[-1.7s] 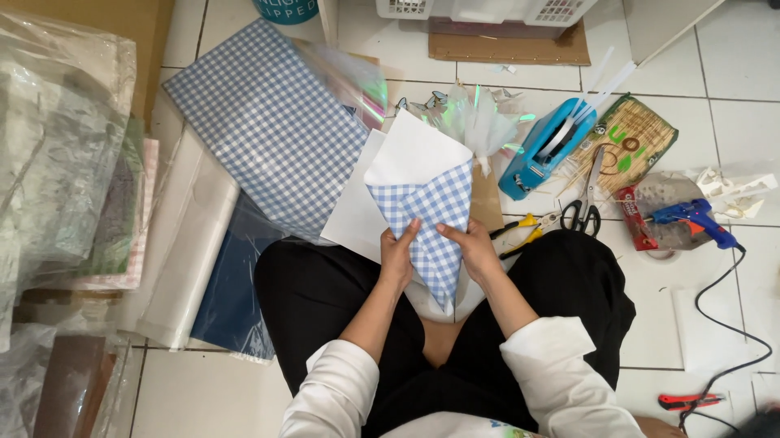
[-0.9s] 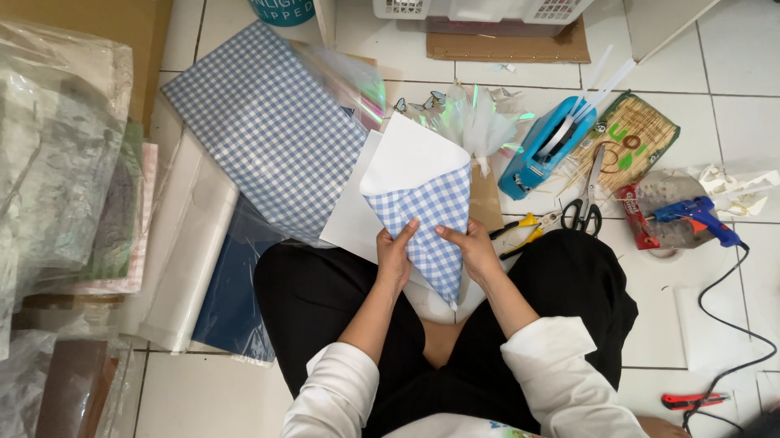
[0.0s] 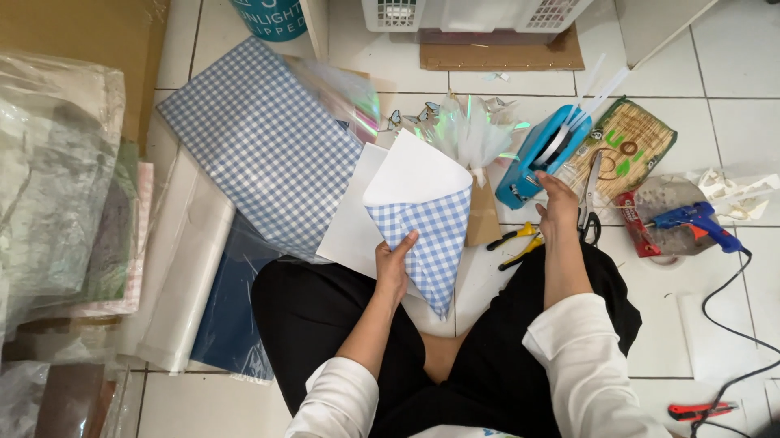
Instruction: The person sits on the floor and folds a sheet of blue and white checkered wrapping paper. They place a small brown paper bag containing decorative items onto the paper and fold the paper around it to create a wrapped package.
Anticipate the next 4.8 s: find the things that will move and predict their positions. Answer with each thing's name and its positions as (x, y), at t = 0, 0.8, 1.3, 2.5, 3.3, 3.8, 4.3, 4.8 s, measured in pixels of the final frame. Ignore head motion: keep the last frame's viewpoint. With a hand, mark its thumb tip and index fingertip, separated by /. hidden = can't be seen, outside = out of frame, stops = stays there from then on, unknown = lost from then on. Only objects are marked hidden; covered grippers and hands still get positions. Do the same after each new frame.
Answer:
folded blue checkered paper cone: (422, 217) (416, 219) (426, 205) (418, 230) (422, 220) (415, 208) (406, 208) (403, 206)
left hand: (419, 227)/(415, 231) (415, 224)/(411, 228) (418, 234)/(416, 242) (398, 225)/(396, 222) (423, 235)/(415, 229) (416, 226)/(408, 221) (408, 223)/(400, 219) (411, 228)/(404, 225)
right hand: (542, 171)/(543, 170) (483, 200)/(481, 186) (406, 227)/(409, 218) (429, 243)/(435, 240) (434, 232)/(439, 227) (537, 170)/(541, 172) (471, 228)/(462, 219) (415, 249)/(430, 238)

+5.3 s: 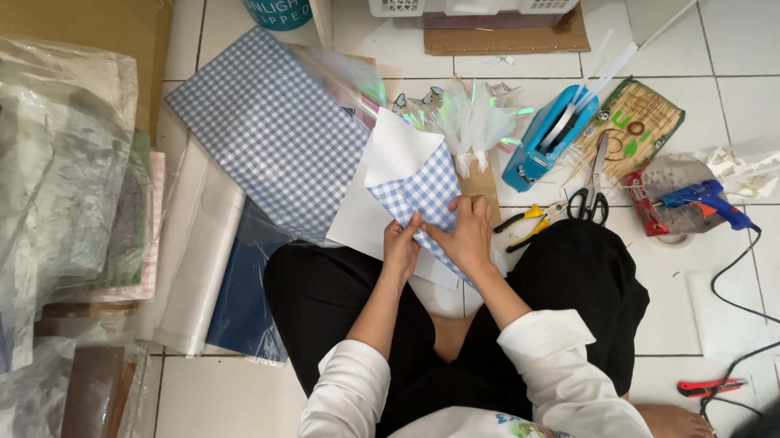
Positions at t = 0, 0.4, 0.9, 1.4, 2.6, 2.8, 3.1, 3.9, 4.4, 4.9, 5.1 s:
folded blue checkered paper cone: (417, 189) (421, 180) (388, 187) (388, 172) (383, 132) (380, 129) (378, 131) (380, 128) (387, 129) (416, 105) (408, 104)
butterfly bouquet with brown paper base: (469, 139) (469, 139) (469, 139) (467, 127) (425, 185) (429, 178) (429, 180) (434, 186) (437, 194) (456, 200) (453, 206)
left hand: (425, 211)/(420, 210) (410, 209)/(393, 201) (407, 217)/(392, 207) (406, 202)/(393, 194) (419, 208)/(423, 210) (417, 211)/(420, 210) (420, 207)/(423, 208) (443, 208)/(440, 201) (450, 220)/(438, 213) (464, 253)/(449, 234) (464, 255)/(446, 235)
right hand: (425, 226)/(453, 209) (452, 218)/(459, 212) (444, 199)/(464, 172) (462, 206)/(512, 156) (433, 257)/(469, 214) (434, 250)/(474, 210) (434, 254)/(472, 213) (438, 257)/(473, 215) (479, 212)/(475, 209) (484, 190)/(483, 187) (492, 185)/(491, 182)

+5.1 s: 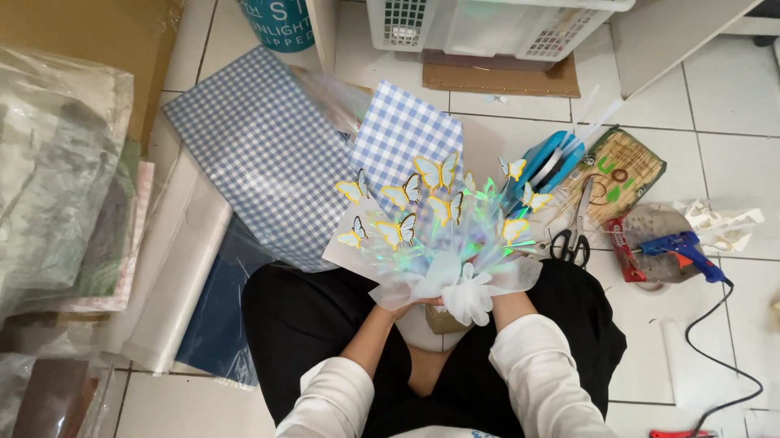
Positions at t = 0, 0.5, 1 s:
folded blue checkered paper cone: (406, 136) (395, 123) (367, 169)
butterfly bouquet with brown paper base: (444, 243) (444, 237) (422, 234)
left hand: (452, 292)/(436, 268) (440, 280)/(422, 262) (431, 256)/(431, 250)
right hand: (484, 222)/(484, 218) (491, 217)/(495, 210) (427, 284)/(449, 249)

